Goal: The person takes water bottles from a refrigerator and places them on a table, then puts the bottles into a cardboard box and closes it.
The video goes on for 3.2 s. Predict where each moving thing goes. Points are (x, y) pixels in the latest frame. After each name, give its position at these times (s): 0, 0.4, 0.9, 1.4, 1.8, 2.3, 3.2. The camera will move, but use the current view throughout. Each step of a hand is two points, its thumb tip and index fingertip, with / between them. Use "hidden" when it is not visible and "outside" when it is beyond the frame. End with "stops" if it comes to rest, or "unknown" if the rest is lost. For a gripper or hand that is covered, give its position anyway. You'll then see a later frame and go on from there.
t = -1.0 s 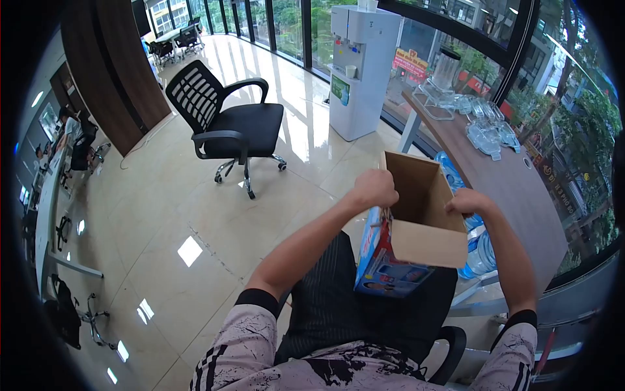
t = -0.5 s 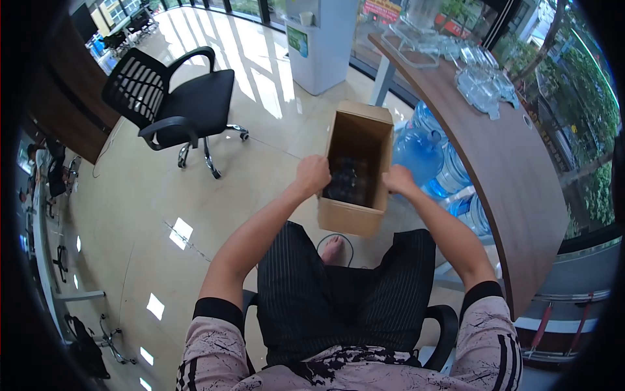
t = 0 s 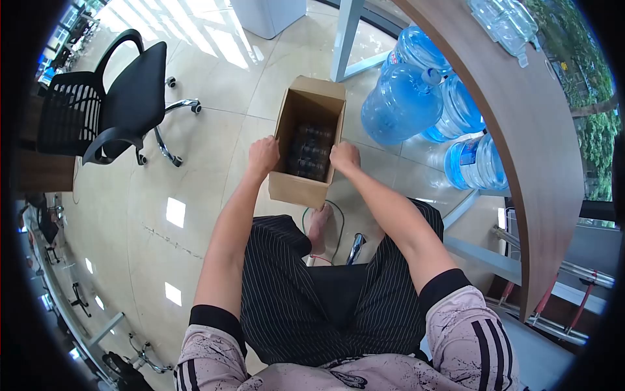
left hand: (278, 140)/(272, 146) (273, 153)/(262, 159) (273, 181)/(274, 177) (283, 172)/(268, 167) (286, 177)/(287, 153) (295, 152)/(296, 139) (297, 160)/(299, 143)
right hand: (333, 146)/(339, 155) (331, 126)/(347, 133) (335, 102)/(333, 101) (332, 121)/(346, 109) (340, 135)/(373, 127) (314, 158)/(322, 136) (313, 172)/(326, 146)

